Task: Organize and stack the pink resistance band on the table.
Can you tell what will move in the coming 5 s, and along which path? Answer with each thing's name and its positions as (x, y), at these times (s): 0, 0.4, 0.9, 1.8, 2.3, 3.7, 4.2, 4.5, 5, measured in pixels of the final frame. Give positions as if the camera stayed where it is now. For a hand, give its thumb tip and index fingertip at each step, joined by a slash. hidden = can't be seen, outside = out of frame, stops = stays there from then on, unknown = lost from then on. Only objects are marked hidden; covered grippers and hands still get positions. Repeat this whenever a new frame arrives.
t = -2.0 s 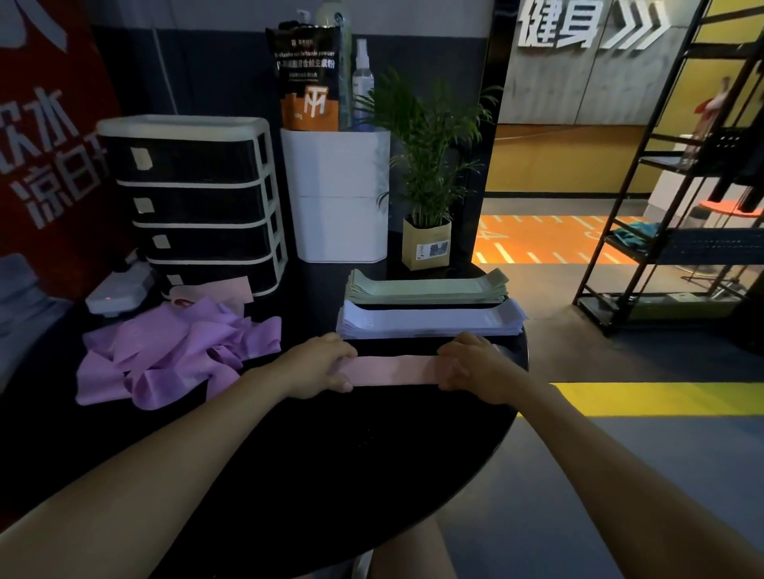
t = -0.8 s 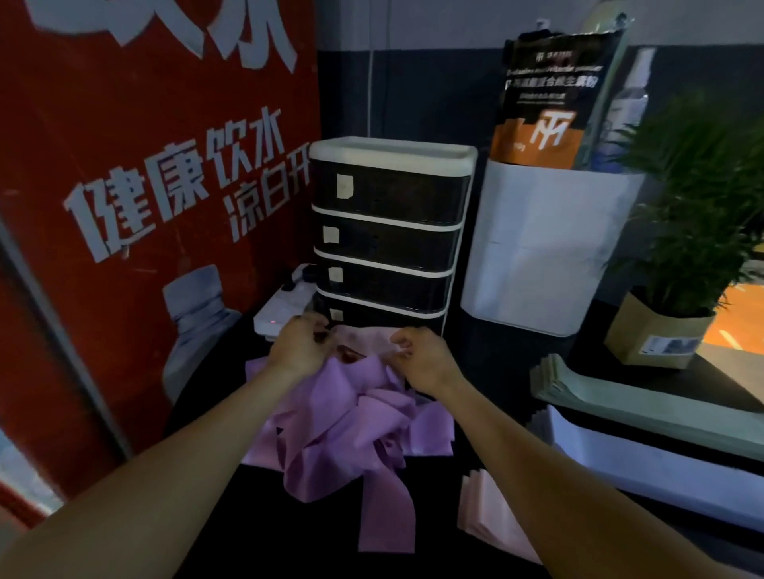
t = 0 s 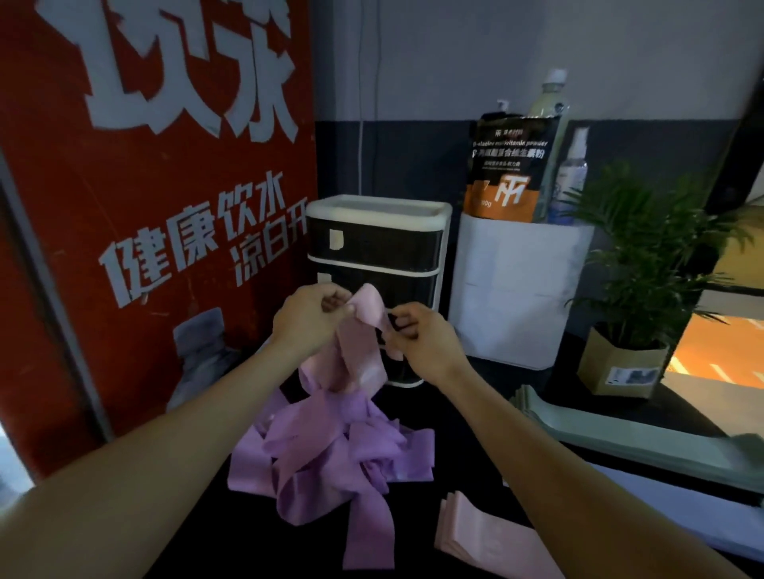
pink resistance band: (361, 338) (361, 352) (369, 373) (449, 408) (519, 436) (618, 562) outside outside outside
left hand: (352, 306)/(353, 300) (359, 306)/(363, 301) (380, 298)/(385, 308) (450, 330)/(467, 339) (534, 272)/(547, 266) (462, 473)/(468, 472) (448, 510)/(450, 531) (453, 514)/(454, 515) (438, 506)/(442, 509)
right hand: (383, 328)/(388, 311) (374, 328)/(380, 317) (437, 339)/(421, 320) (508, 291)/(516, 279) (541, 353)/(547, 325) outside outside outside outside

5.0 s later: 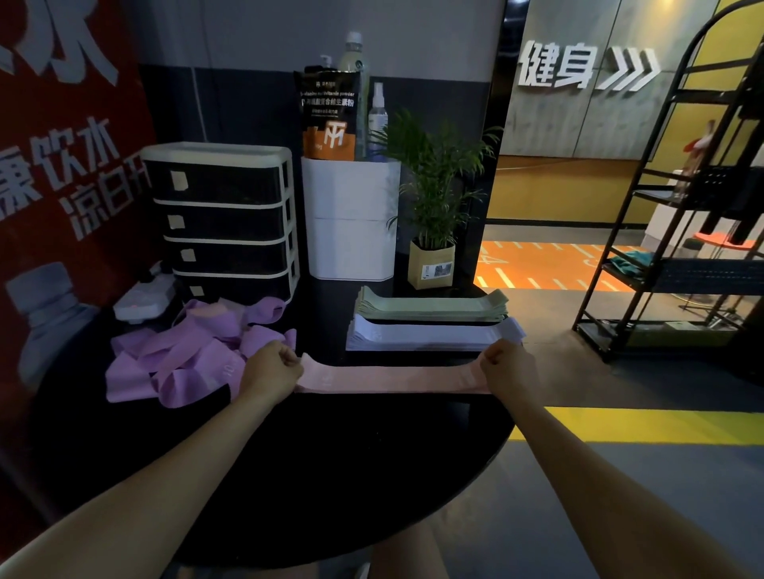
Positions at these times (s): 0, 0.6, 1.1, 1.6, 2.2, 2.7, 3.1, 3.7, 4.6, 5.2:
pink resistance band: (392, 378) (393, 378) (385, 376) (382, 377) (344, 366) stops
pink resistance band: (208, 310) (208, 310) (208, 310) (208, 310) (208, 310) (208, 310) (215, 309) (201, 231) (207, 240) (250, 264)
purple resistance band: hidden hidden hidden hidden hidden hidden (236, 309) (165, 241) (215, 294) (281, 296)
left hand: (295, 367)/(296, 366) (299, 372)/(298, 366) (299, 372)/(299, 363) (298, 371)/(302, 358) (281, 341)/(286, 329) (197, 303)/(198, 291) (208, 313)/(204, 310) (174, 199)/(176, 189) (206, 248)/(192, 255) (241, 295)/(229, 294)
right hand: (493, 359)/(486, 357) (392, 384)/(395, 353) (384, 387)/(389, 359) (383, 387)/(389, 369) (331, 346)/(336, 330) (255, 304)/(252, 292) (240, 312)/(240, 306) (226, 243)/(222, 239) (220, 194)/(212, 192) (244, 197)/(230, 197)

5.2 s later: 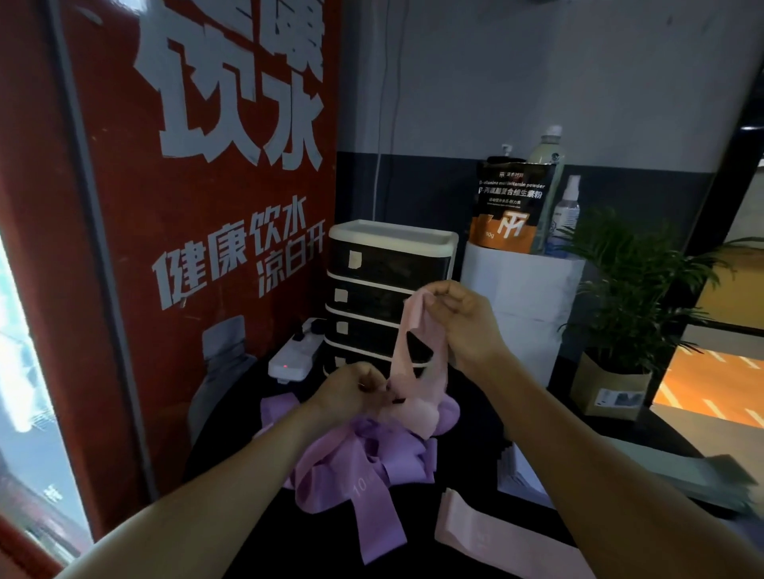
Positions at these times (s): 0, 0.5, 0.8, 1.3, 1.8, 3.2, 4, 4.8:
pink resistance band: (418, 370) (406, 353) (382, 373) (412, 397) (381, 396) (342, 378) (375, 398) (398, 378)
purple resistance band: (443, 414) (344, 341) (363, 330) (395, 349) (383, 353) (374, 386) (353, 368) (374, 339)
left hand: (393, 394)/(383, 392) (323, 332)/(331, 326) (333, 328)/(345, 330) (367, 339)/(381, 352) (319, 342)/(333, 349) (340, 347)/(350, 359) (361, 340)/(365, 363) (391, 324)/(387, 325)
right hand: (425, 297)/(414, 297) (477, 351)/(465, 351) (428, 355)/(425, 336) (412, 323)/(403, 322) (436, 353)/(434, 341) (416, 315)/(408, 319) (394, 333)/(390, 324) (401, 302)/(401, 313)

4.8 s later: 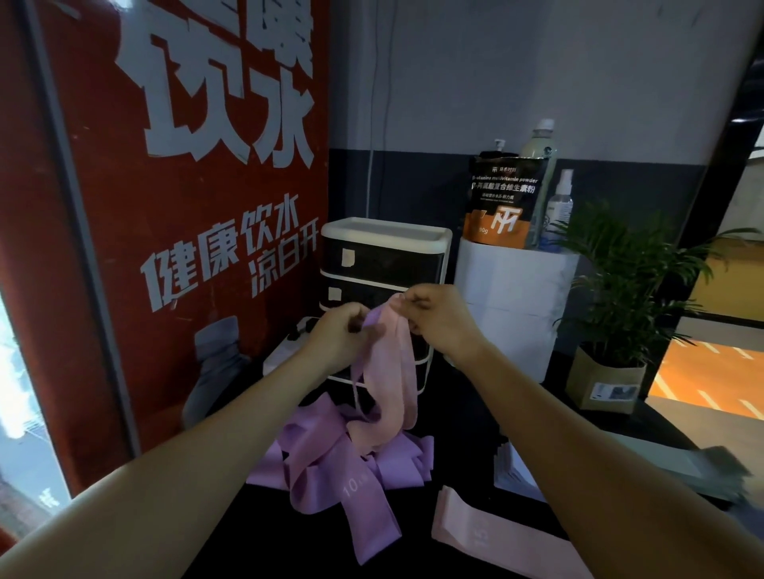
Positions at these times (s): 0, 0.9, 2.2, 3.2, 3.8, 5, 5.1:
pink resistance band: (392, 376) (400, 354) (445, 407) (466, 443) (427, 397) (572, 525) (592, 555)
purple resistance band: (366, 338) (333, 402) hidden hidden hidden hidden hidden
left hand: (384, 322)/(381, 323) (399, 271)/(413, 259) (401, 402)/(405, 408) (484, 320)/(471, 303) (349, 314)/(340, 308) (421, 428)/(426, 440) (442, 452)/(448, 466)
right hand: (393, 300)/(394, 311) (414, 276)/(418, 276) (537, 277)/(530, 271) (475, 399)/(494, 383) (512, 446)/(517, 452) (724, 556)/(726, 566) (742, 563)/outside

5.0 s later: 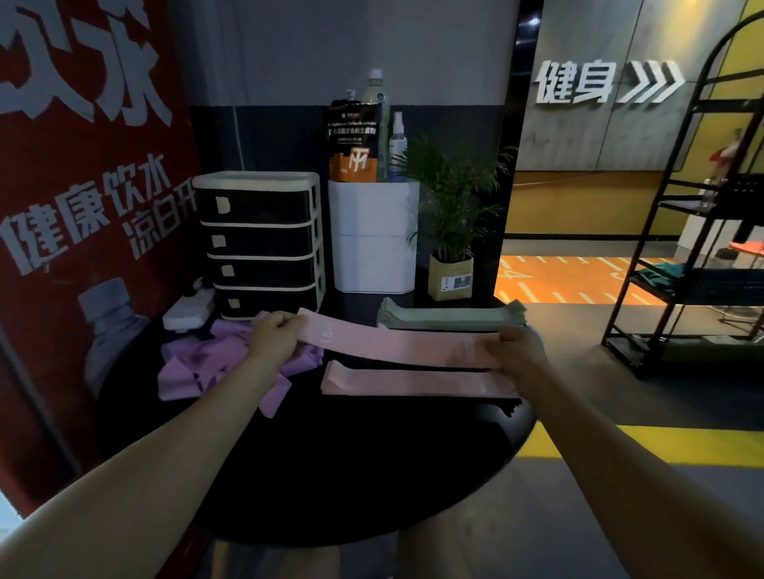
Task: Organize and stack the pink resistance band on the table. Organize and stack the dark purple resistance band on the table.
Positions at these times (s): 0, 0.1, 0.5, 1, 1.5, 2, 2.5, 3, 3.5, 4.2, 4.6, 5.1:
pink resistance band: (400, 346) (415, 361) (425, 381) (416, 380) (409, 379) (408, 380) (407, 379) (405, 379) (387, 377) stops
purple resistance band marked 10: (272, 394) (272, 394) (272, 394) (272, 394) (272, 394) (272, 394) (272, 394) (272, 394) (267, 378) (227, 284) (227, 249) (279, 283)
left hand: (300, 318)/(303, 323) (319, 332)/(323, 338) (334, 360)/(332, 372) (333, 365)/(328, 372) (331, 362)/(326, 375) (346, 376)/(335, 356) (352, 389)/(335, 353) (343, 376)/(338, 356) (255, 363)/(261, 349) (229, 340)/(220, 328) (247, 276)/(240, 280) (287, 270)/(277, 239)
right hand: (489, 345)/(490, 349) (500, 347)/(510, 359) (506, 359)/(514, 374) (456, 365)/(463, 349) (411, 389)/(408, 377) (413, 391)/(410, 379) (410, 387)/(406, 368) (413, 387)/(408, 372) (290, 369)/(296, 353) (250, 254)/(244, 256) (257, 207)/(245, 211) (284, 225)/(275, 233)

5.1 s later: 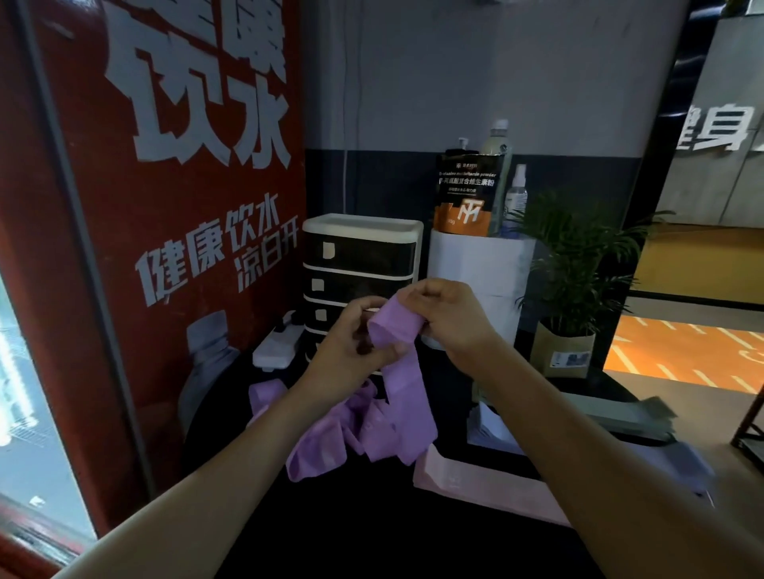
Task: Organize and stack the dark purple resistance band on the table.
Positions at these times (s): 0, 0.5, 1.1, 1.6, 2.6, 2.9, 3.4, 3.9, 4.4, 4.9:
purple resistance band marked 10: (402, 370) (372, 381) (383, 395) (392, 447) (459, 446) (462, 466) (470, 543) (460, 553) stops
left hand: (401, 344)/(394, 307) (366, 319)/(371, 326) (336, 355)/(333, 376) (411, 394)/(423, 400) (452, 476)/(434, 461) (403, 483)/(381, 475) (369, 491)/(358, 489) (348, 509)/(345, 499) (344, 514)/(353, 501) (360, 503)/(359, 490)
right hand: (404, 291)/(393, 299) (386, 392)/(381, 386) (411, 372)/(415, 377) (417, 395)/(418, 392) (516, 392)/(513, 398) (582, 421)/(581, 433) (606, 554)/(599, 557) (607, 550)/outside outside/(606, 560) (583, 545)/(574, 533)

